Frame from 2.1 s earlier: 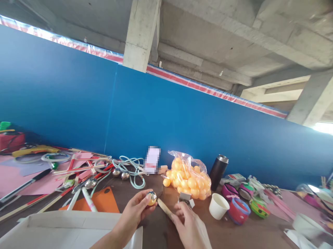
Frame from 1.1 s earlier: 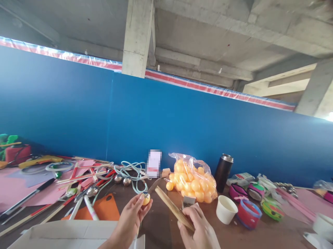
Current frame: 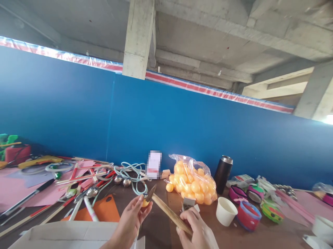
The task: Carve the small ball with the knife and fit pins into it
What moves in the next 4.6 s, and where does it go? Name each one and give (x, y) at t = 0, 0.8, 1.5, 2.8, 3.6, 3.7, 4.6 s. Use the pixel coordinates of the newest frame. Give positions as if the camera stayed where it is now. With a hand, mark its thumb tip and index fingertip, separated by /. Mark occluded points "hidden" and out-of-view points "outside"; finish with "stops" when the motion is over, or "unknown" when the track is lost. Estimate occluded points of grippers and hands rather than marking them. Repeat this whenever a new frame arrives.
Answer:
small hammer with wooden handle: (169, 212) (175, 205) (169, 210) (169, 212) (170, 208) (169, 211) (171, 208)
right hand: (184, 227)/(182, 223) (185, 220)/(184, 218) (184, 227)/(181, 224) stops

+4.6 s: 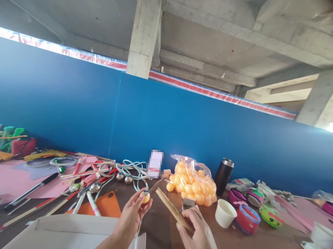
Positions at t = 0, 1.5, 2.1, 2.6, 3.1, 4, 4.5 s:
small hammer with wooden handle: (171, 207) (169, 212) (174, 209) (172, 223) (177, 227) stops
left hand: (143, 195)/(144, 190) (142, 195)/(143, 191) (143, 195)/(144, 191) (146, 196)/(145, 191) (148, 199)/(146, 193) stops
right hand: (183, 224)/(182, 222) (183, 226)/(181, 224) (186, 226)/(184, 225) (185, 227)/(183, 230) (193, 210)/(192, 211) (193, 208)/(191, 211) (193, 207)/(190, 207)

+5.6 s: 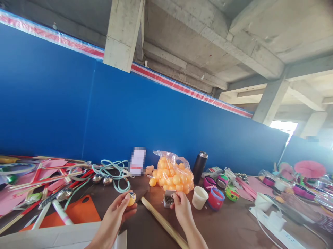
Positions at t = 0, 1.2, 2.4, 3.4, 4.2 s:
small metal pin: (172, 196) (139, 200) stops
right hand: (175, 193)/(173, 197) (143, 192)/(142, 195) (143, 201)/(141, 203) stops

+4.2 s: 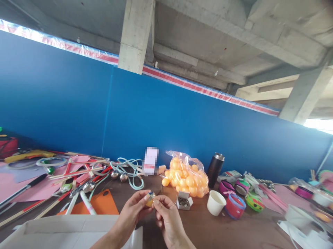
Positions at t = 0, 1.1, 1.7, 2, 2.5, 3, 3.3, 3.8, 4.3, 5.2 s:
small orange ball with silver pin heads: (150, 200) (150, 201) (151, 201) (145, 194) (137, 187) (137, 189) stops
small hammer with wooden handle: hidden hidden hidden (165, 212) (165, 195) (157, 199) stops
left hand: (149, 195)/(151, 193) (150, 196)/(150, 196) (152, 197)/(152, 195) (145, 191)/(144, 189) (136, 187)/(136, 184) (137, 187)/(137, 186) stops
right hand: (155, 200)/(155, 203) (155, 200)/(155, 205) (155, 198)/(157, 205) (173, 215)/(173, 211) (170, 203)/(168, 206) (163, 207)/(162, 212) stops

